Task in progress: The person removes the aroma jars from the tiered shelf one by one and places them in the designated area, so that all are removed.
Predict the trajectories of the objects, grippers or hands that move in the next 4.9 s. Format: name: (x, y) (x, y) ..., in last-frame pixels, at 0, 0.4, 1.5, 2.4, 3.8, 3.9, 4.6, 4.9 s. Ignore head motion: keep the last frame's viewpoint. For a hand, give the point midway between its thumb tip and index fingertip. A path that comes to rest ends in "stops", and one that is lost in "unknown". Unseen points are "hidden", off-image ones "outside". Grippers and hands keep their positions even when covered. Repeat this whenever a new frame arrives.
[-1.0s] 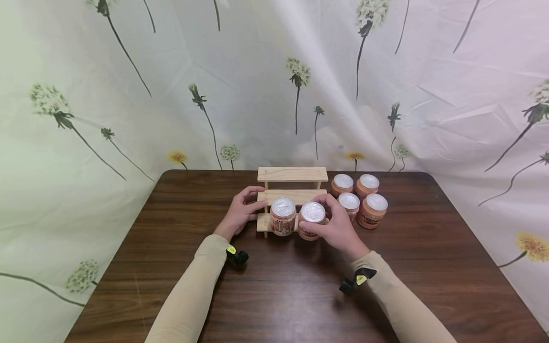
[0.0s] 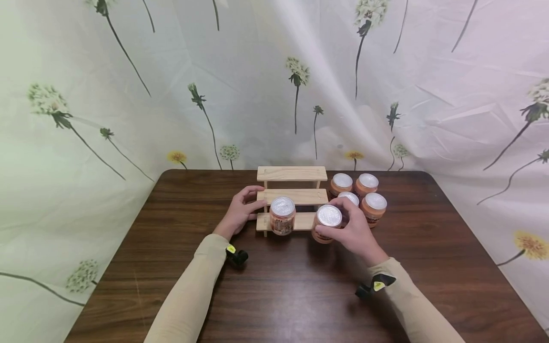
orange aroma jar with white lid: (327, 224) (339, 228) (351, 233) stops
right hand: (311, 217) (322, 220) (335, 226) (338, 225) (342, 210) (336, 209) (292, 211) (282, 209)

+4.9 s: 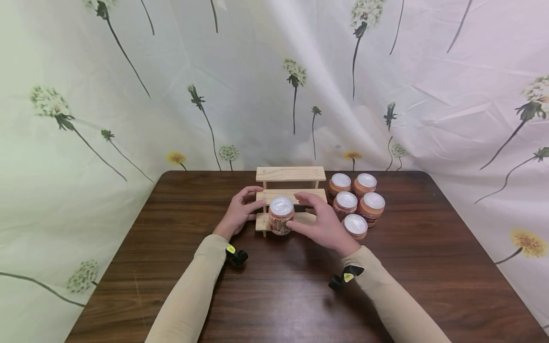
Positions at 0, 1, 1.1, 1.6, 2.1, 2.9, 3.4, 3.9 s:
orange aroma jar with white lid: (281, 215) (282, 216) (281, 216) (283, 219) (285, 221) (304, 218) (325, 215) (352, 212)
right hand: (281, 208) (267, 209) (267, 209) (268, 212) (270, 214) (290, 210) (312, 206) (339, 202)

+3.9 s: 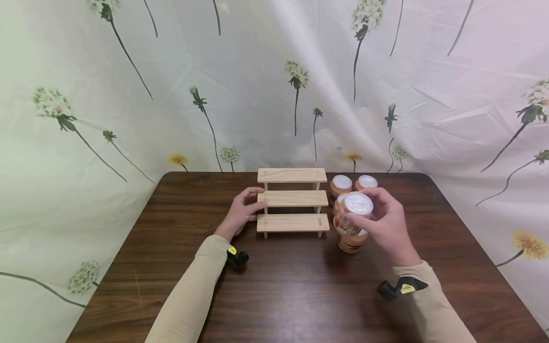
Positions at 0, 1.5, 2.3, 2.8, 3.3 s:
orange aroma jar with white lid: (354, 213) (387, 226) (379, 235) stops
right hand: (342, 204) (376, 216) (370, 225) stops

